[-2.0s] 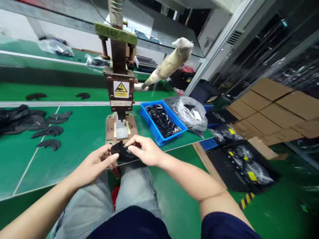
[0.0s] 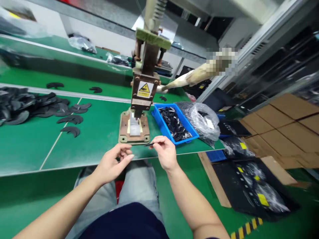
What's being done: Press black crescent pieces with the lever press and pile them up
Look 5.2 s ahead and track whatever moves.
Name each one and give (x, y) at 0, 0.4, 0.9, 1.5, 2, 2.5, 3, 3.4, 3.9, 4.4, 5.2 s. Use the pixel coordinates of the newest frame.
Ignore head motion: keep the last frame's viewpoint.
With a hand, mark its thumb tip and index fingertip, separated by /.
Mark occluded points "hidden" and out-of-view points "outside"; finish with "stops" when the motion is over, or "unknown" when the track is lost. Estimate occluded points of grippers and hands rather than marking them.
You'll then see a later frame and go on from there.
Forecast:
tape-wrapped press lever: (197, 75) (197, 75) (197, 75) (197, 77) (169, 115) stops
small black clip: (149, 144) (131, 156) (132, 155) (134, 121) hidden hidden hidden hidden hidden hidden hidden
black crescent piece: (71, 130) (71, 130) (71, 130) (71, 130) (71, 130) (75, 127) (102, 125) (114, 122) (127, 117) (134, 123) (134, 118)
left hand: (131, 155)/(130, 148) (127, 160)/(129, 156) (126, 157)/(128, 156) (129, 123)/(133, 123) (124, 124)/(129, 122) (69, 133)/(76, 126) (99, 127)/(99, 126) (117, 125)/(112, 125) (128, 116)/(121, 119) (136, 121)/(129, 122) (79, 114)/(78, 111)
right hand: (154, 143)/(153, 142) (135, 154)/(137, 153) (135, 154)/(135, 152) (200, 73)/(191, 62) (165, 130)/(166, 135) (164, 130)/(167, 133) (165, 131)/(167, 134) (165, 133)/(167, 135) (164, 134)/(166, 134) (165, 133)/(167, 134) (163, 131)/(168, 133)

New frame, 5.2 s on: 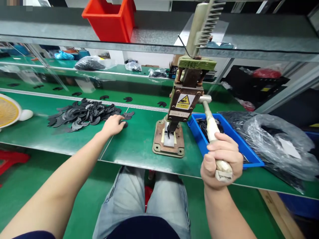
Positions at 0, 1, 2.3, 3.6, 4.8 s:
tape-wrapped press lever: (213, 131) (214, 130) (214, 134) (266, 87) (266, 87)
black crescent piece: (168, 131) (168, 131) (168, 131) (165, 134) (162, 153)
black crescent piece: (129, 114) (136, 119) (161, 130) (159, 137) (160, 154)
left hand: (125, 122)/(125, 120) (136, 122)/(135, 120) (166, 131)/(161, 132) (166, 134)/(158, 136) (162, 159)/(152, 163)
right hand: (205, 153)/(212, 156) (208, 153)/(212, 157) (207, 154)/(212, 157) (219, 132)/(225, 124) (165, 163)/(163, 161)

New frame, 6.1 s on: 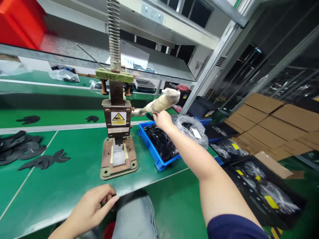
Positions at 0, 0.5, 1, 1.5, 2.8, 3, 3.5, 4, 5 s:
black crescent piece: (138, 151) (145, 120) stops
small black clip: hidden hidden hidden (160, 143) (104, 165) (109, 149) (105, 163) (98, 174) (96, 196)
left hand: (116, 199)/(113, 201) (114, 198)/(112, 200) (115, 198)/(113, 199) (114, 195)/(113, 196) (105, 165)/(102, 160) (110, 147)/(105, 145) (104, 168)/(98, 159) (96, 179)/(88, 171) (95, 201)/(94, 194)
right hand: (154, 115)/(152, 114) (159, 136)/(159, 132) (160, 154)/(159, 150) (162, 145)/(159, 142) (149, 142)/(150, 130) (171, 113)/(165, 91) (152, 106)/(157, 93) (148, 99)/(153, 92) (143, 89)/(149, 93)

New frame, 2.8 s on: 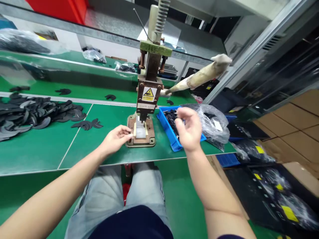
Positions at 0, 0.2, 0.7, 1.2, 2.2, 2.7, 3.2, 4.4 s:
tape-wrapped press lever: (198, 78) (198, 78) (201, 77) (202, 75) (197, 77) (188, 84) (188, 84) (176, 111)
small black clip: (132, 136) (135, 125) (133, 135) (129, 141) (128, 155) (127, 163) (133, 172) (138, 125)
left hand: (134, 136)/(130, 132) (137, 123)/(132, 121) (132, 138)/(128, 131) (127, 145)/(122, 137) (127, 159)/(128, 153) (126, 166)/(122, 159) (131, 178)/(131, 170) (136, 126)/(140, 126)
right hand: (177, 120)/(179, 110) (216, 88)/(210, 66) (201, 77)/(203, 67) (195, 72)/(200, 65) (192, 61)/(197, 64) (153, 146)/(156, 132) (138, 178)/(135, 168) (173, 127)/(176, 128)

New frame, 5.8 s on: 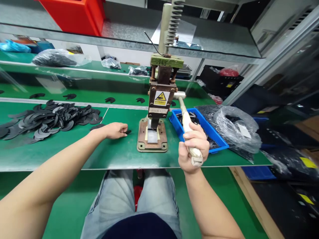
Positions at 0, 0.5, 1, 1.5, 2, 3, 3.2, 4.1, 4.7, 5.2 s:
black crescent piece: (127, 131) (141, 130) (150, 130) (149, 130) (151, 128) stops
black crescent piece: (102, 128) (102, 128) (102, 128) (102, 128) (102, 128) (114, 122) (128, 127) (144, 126) stops
left hand: (126, 136)/(124, 133) (145, 129)/(138, 128) (154, 127)/(147, 127) (155, 129)/(151, 128) (143, 131)/(142, 128) (111, 123)/(114, 122) (125, 128)/(127, 126) (150, 128)/(143, 129) stops

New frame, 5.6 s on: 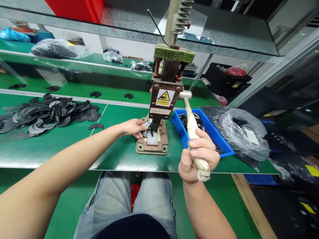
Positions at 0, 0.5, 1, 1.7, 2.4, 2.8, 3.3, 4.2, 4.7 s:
tape-wrapped press lever: (193, 129) (237, 97) (240, 79) stops
black crescent piece: (152, 130) (151, 130) (142, 158) (141, 175) (135, 163) (136, 170) (161, 159) hidden hidden
black crescent piece: (146, 127) (145, 133) (130, 157) (130, 169) (131, 167) (132, 175) (160, 160) hidden hidden
left hand: (151, 129)/(145, 129) (152, 129)/(148, 130) (143, 152)/(135, 154) (145, 167)/(140, 166) (141, 162)/(129, 169) (144, 163)/(140, 157) (138, 161)/(130, 168) (137, 164)/(127, 170) (138, 165)/(127, 170)
right hand: (185, 148)/(194, 153) (227, 106)/(258, 67) (145, 158)/(148, 151) (143, 165)/(145, 165) (143, 166)/(141, 163) (150, 170)/(145, 165) (168, 152)/(164, 150) (192, 134)/(192, 128) (190, 139)/(193, 138)

